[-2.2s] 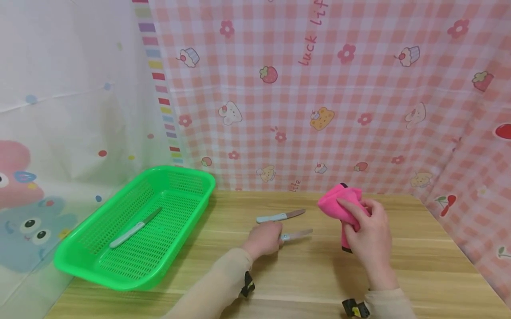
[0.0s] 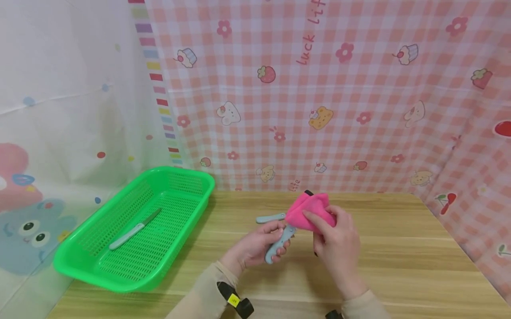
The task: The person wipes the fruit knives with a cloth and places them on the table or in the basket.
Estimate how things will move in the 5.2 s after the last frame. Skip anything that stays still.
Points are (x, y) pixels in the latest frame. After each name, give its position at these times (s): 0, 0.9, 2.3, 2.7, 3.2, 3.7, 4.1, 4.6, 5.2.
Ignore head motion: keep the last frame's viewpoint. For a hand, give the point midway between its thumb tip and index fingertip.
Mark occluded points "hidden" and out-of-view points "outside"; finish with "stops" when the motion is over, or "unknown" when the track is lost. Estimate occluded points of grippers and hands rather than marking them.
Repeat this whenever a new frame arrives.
pink cloth: (310, 212) (327, 205) (304, 213) (303, 215) (311, 211) (323, 206) (327, 206) (338, 203) (341, 202)
fruit knife with light blue handle: (286, 236) (287, 234) (280, 234) (281, 238) (284, 236) (285, 235) (285, 235) (283, 233) (274, 223)
left hand: (285, 228) (283, 232) (280, 224) (283, 226) (281, 231) (282, 233) (282, 232) (278, 230) (271, 221)
right hand: (308, 218) (325, 210) (304, 220) (302, 221) (310, 218) (321, 213) (325, 211) (335, 209) (337, 207)

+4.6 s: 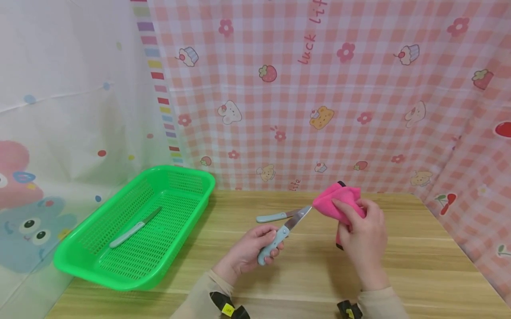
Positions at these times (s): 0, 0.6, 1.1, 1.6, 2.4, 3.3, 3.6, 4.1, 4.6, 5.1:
pink cloth: (339, 203) (342, 202) (311, 209) (302, 214) (318, 208) (331, 204) (331, 205) (331, 202) (313, 207) (301, 215)
fruit knife with light blue handle: (283, 232) (274, 222) (278, 227) (280, 238) (282, 237) (271, 227) (264, 219) (264, 215) (271, 220) (277, 227)
left hand: (279, 230) (271, 220) (275, 224) (282, 227) (280, 233) (267, 226) (262, 221) (260, 218) (266, 219) (273, 222)
right hand: (336, 208) (338, 206) (311, 216) (302, 221) (316, 214) (328, 210) (328, 210) (329, 209) (312, 215) (302, 222)

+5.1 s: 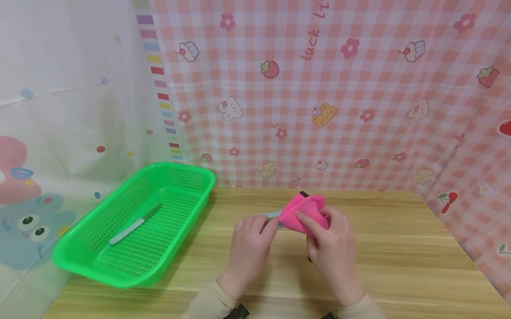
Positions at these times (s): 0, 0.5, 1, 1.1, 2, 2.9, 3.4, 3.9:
pink cloth: (303, 214) (317, 207) (329, 203) (332, 203) (334, 201) (305, 213) (316, 208) (327, 204)
right hand: (304, 221) (315, 214) (327, 209) (330, 208) (330, 208) (304, 220) (314, 215) (325, 210)

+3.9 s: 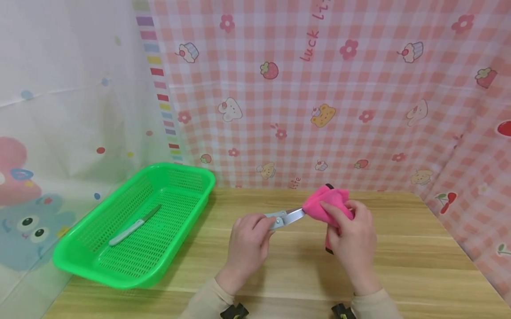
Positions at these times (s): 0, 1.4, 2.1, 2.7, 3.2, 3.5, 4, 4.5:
pink cloth: (327, 205) (316, 207) (302, 215) (313, 210) (326, 206) (334, 203) stops
fruit knife with light blue handle: (278, 222) (273, 221) (275, 227) (278, 225) (277, 224) (274, 221) (271, 220) (254, 212)
left hand: (273, 221) (270, 221) (274, 224) (275, 222) (273, 222) (269, 220) (265, 220) (250, 212)
right hand: (324, 211) (315, 214) (302, 221) (312, 216) (323, 211) (331, 208) stops

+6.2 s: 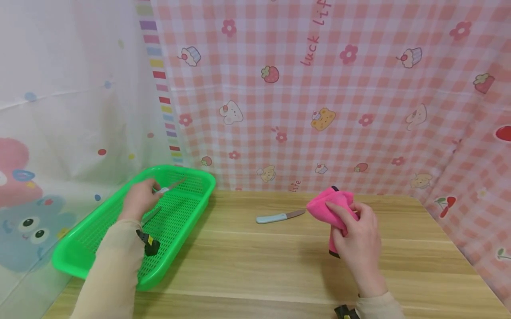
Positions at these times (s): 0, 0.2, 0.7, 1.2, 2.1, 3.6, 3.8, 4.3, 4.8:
fruit knife with light blue handle: (162, 191) (160, 200) (160, 213) (160, 220) stops
left hand: (165, 191) (162, 199) (162, 211) (159, 220) (178, 184) (281, 206) (282, 208) (281, 221) (280, 223)

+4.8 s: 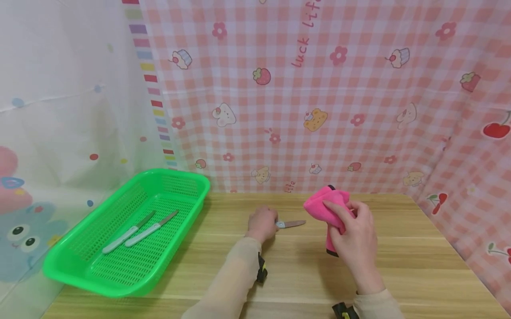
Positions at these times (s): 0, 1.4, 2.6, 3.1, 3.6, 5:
pink cloth: (327, 206) (324, 206) (301, 218) (310, 213) (321, 210) (305, 214)
fruit knife with light blue handle: (280, 225) (278, 219) (280, 239) (283, 237) (283, 236) (277, 231)
left hand: (275, 224) (275, 219) (280, 231) (281, 234) (280, 235) (276, 229)
right hand: (324, 211) (321, 211) (299, 224) (310, 219) (320, 215) (305, 220)

